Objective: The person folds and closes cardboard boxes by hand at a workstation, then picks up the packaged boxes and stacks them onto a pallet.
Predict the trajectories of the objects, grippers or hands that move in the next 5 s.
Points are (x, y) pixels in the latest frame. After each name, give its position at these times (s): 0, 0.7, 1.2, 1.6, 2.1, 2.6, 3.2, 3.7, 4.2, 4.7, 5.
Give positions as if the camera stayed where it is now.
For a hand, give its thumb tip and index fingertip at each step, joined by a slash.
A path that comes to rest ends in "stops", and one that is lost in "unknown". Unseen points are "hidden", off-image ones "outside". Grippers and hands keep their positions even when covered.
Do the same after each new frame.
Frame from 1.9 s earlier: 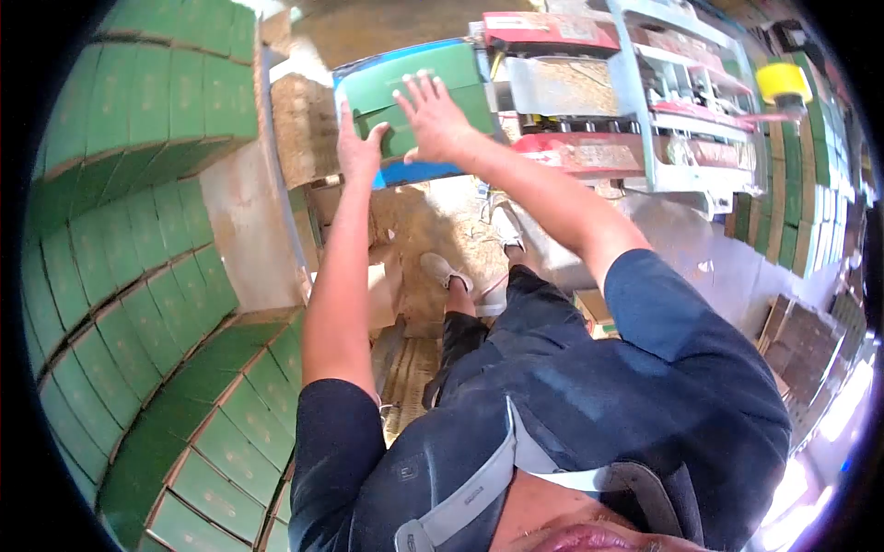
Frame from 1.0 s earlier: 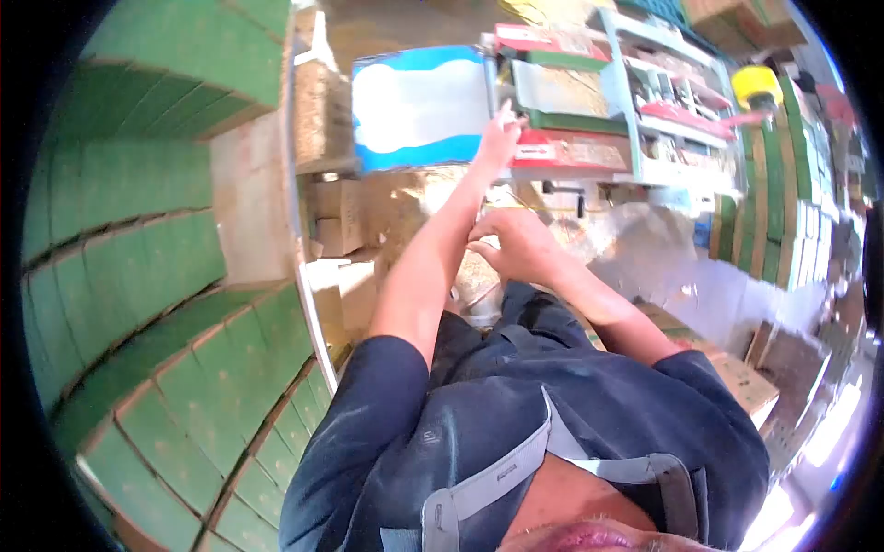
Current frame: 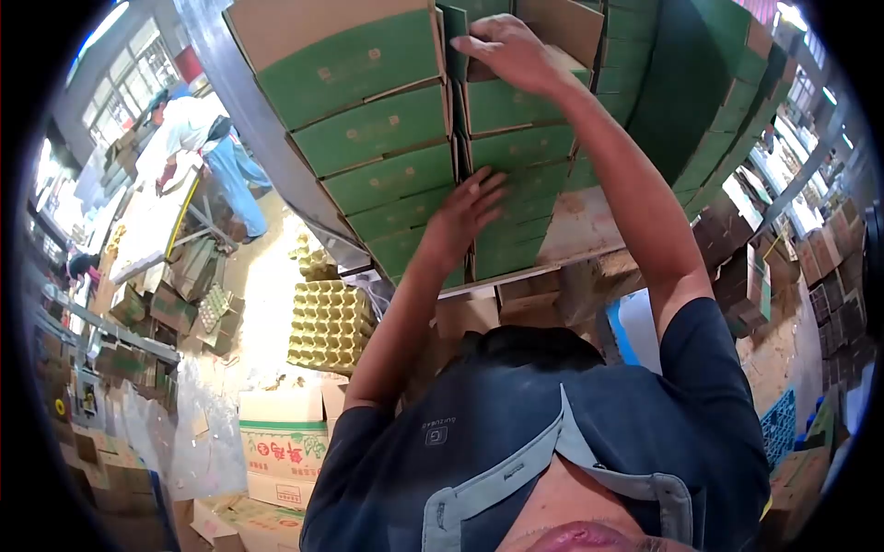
green cardboard box: (522, 72) (711, 248) (681, 324) (685, 325) (695, 336) (713, 389) (714, 384) hidden hidden hidden hidden
green cardboard box: hidden (510, 114) (510, 114) (510, 114) (510, 114) (510, 114) (510, 114) (510, 114) (521, 110) (656, 181) (690, 262)
left hand: (468, 183)/(492, 174) (644, 258)/(663, 232) (639, 320)/(638, 302) (653, 320)/(652, 300) (647, 322)/(660, 300) (669, 375)/(680, 362) (592, 361)/(590, 364) (505, 230)/(517, 225) (476, 199)/(507, 208) (571, 181)/(606, 178) (633, 305)/(650, 287)
right hand: (449, 41)/(474, 42) (715, 314)/(724, 291) (661, 372)/(661, 356) (682, 357)/(689, 356) (645, 343)/(671, 330) (632, 417)/(646, 410) (635, 369)/(641, 359) (531, 137)/(538, 90) (458, 102)/(464, 98) (753, 183)/(725, 156) (697, 351)/(699, 321)

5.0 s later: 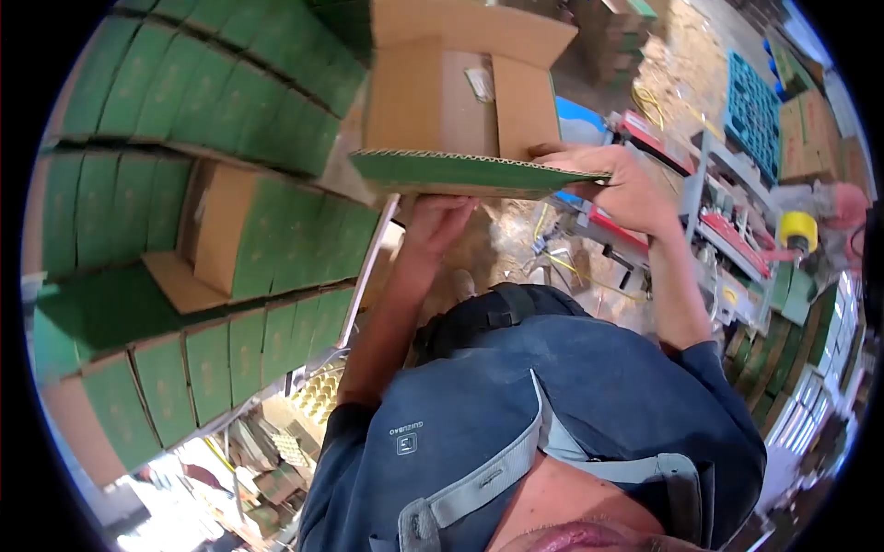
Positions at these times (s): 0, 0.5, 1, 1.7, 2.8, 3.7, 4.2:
green cardboard box: (463, 110) (556, 137) (562, 126) (614, 141) (608, 197) hidden hidden
green cardboard box: (224, 232) (224, 232) (224, 232) (224, 232) (224, 232) (221, 265) (396, 172)
left hand: (459, 208)/(457, 171) (532, 169)/(515, 151) (529, 148)/(503, 123) (571, 148)/(564, 121) (423, 254)/(426, 242) (237, 309)/(259, 264) (449, 255)/(451, 208)
right hand: (577, 198)/(542, 170) (600, 189)/(588, 179) (592, 97)/(600, 80) (589, 177)/(603, 145) (465, 230)/(458, 213) (200, 298)/(202, 272) (567, 251)/(549, 225)

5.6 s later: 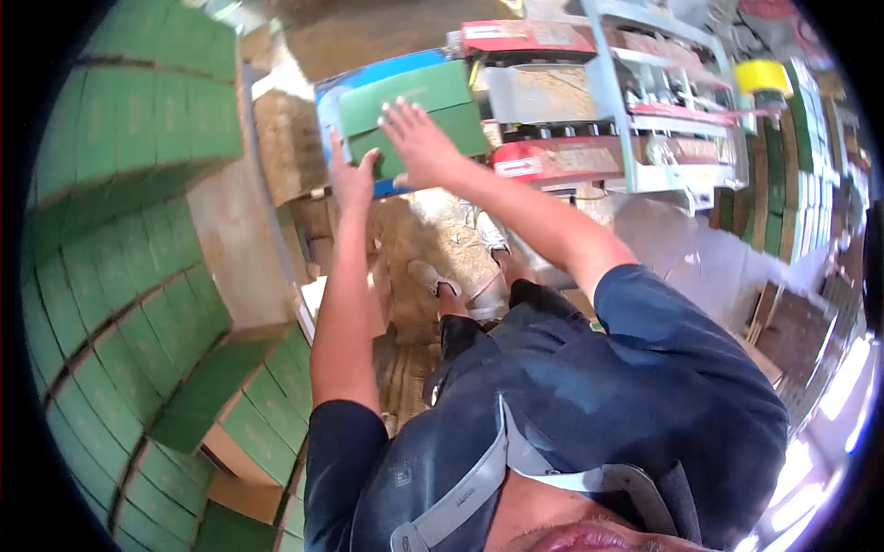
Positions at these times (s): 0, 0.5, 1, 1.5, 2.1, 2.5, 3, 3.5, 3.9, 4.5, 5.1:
green cardboard box: (412, 121) (520, 100) (329, 468) hidden hidden hidden hidden hidden hidden hidden hidden
green cardboard box: (242, 448) (242, 448) (242, 448) (228, 457) (291, 358) (398, 107) (393, 113) (464, 100) (538, 91) hidden hidden
left hand: (377, 150)/(335, 128) (488, 118)/(466, 92) (377, 315)/(370, 292) (306, 443)/(293, 426) (306, 403)/(301, 376) (378, 180)/(369, 171) (364, 152)/(321, 144) (433, 128)/(412, 99) (487, 154)/(484, 131) (325, 396)/(312, 385) (326, 414)/(316, 415)
right hand: (400, 174)/(386, 118) (477, 247)/(469, 218) (296, 452)/(261, 439) (272, 495)/(250, 496) (349, 538)/(294, 535) (454, 136)/(430, 131) (384, 48)/(380, 13) (436, 154)/(444, 108) (456, 257)/(449, 240) (299, 486)/(273, 483) (287, 470)/(284, 466)

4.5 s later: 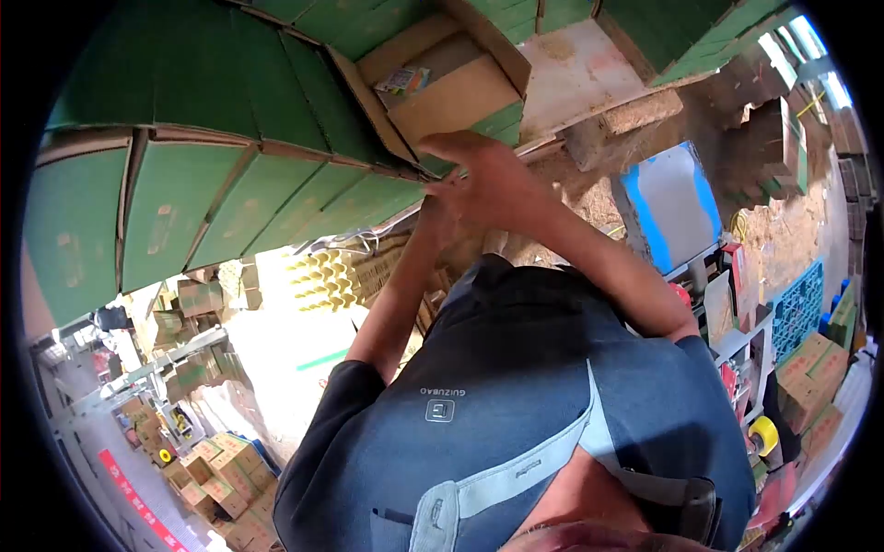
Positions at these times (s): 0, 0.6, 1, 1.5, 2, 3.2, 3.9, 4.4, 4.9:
green cardboard box: (435, 90) (442, 88) (503, 96) (708, 200) (745, 263) (778, 294) (782, 387) (771, 470) (771, 470)
left hand: (466, 189)/(466, 169) (438, 192)/(427, 179) (429, 161)/(477, 165) (553, 180)/(586, 186) (674, 235)/(676, 232) (680, 216)/(698, 198) (699, 254)/(715, 241) (689, 268)/(697, 261) (672, 244)/(677, 239)
right hand: (435, 187)/(425, 142) (379, 153)/(381, 149) (422, 147)/(422, 137) (650, 299)/(646, 272) (700, 281)/(704, 261) (679, 250)/(704, 239) (655, 268)/(669, 262) (682, 339)/(679, 336) (695, 446)/(697, 439)

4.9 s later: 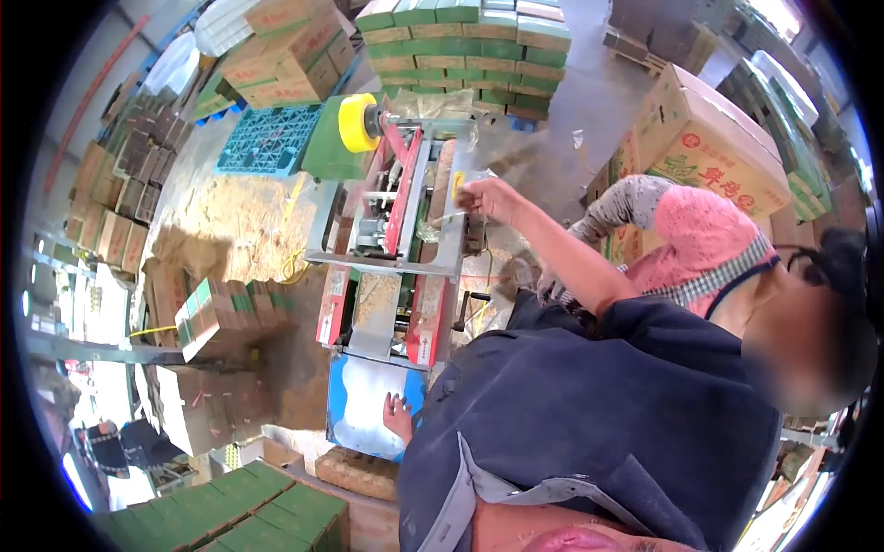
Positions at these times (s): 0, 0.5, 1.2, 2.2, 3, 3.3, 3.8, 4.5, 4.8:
green cardboard box: (331, 142) (331, 142) (331, 142) (337, 163) (351, 137) (352, 140) (339, 176) (409, 41) (451, 31)
green cardboard box: (387, 269) (387, 269) (387, 269) (413, 129) (457, 57) (429, 58) (424, 64) outside outside
left hand: (397, 399)/(387, 392) (397, 402)/(385, 407) (383, 316)/(371, 318) (339, 103)/(313, 123) (363, 83)/(344, 90) (349, 93)/(326, 102) (313, 123)/(308, 151) (468, 21)/(469, 35) (502, 15)/(504, 29)
right hand: (465, 189)/(459, 194) (466, 102)/(461, 107) (389, 80)/(389, 87) (420, 107)/(421, 112) (474, 61)/(476, 72) (448, 53)/(448, 66) (442, 47)/(436, 58) outside outside

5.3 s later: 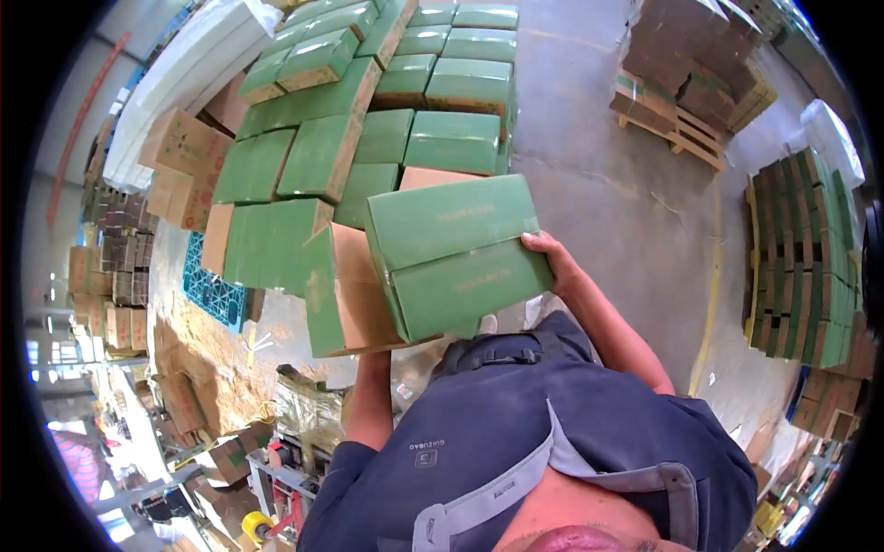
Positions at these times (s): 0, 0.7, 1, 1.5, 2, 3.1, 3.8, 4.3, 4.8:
green cardboard box: (352, 293) (441, 186) (460, 103) (444, 34) (460, 1) outside outside hidden hidden
green cardboard box: (459, 254) (528, 125) (523, 49) outside (439, 4) (439, 9) (439, 9) hidden hidden
left hand: (353, 289)/(372, 279) (426, 208)/(431, 209) (431, 154)/(438, 163) (445, 123)/(449, 140) (498, 85)/(502, 112) (489, 9)/(472, 18) (500, 115)/(489, 122) (517, 397)/(506, 403) (327, 450)/(332, 449)
right hand: (524, 237)/(505, 229) (563, 104)/(541, 110) (555, 34)/(542, 42) outside outside/(447, 4) outside (565, 79)/(564, 81) (322, 331)/(307, 339) (293, 404)/(301, 389)

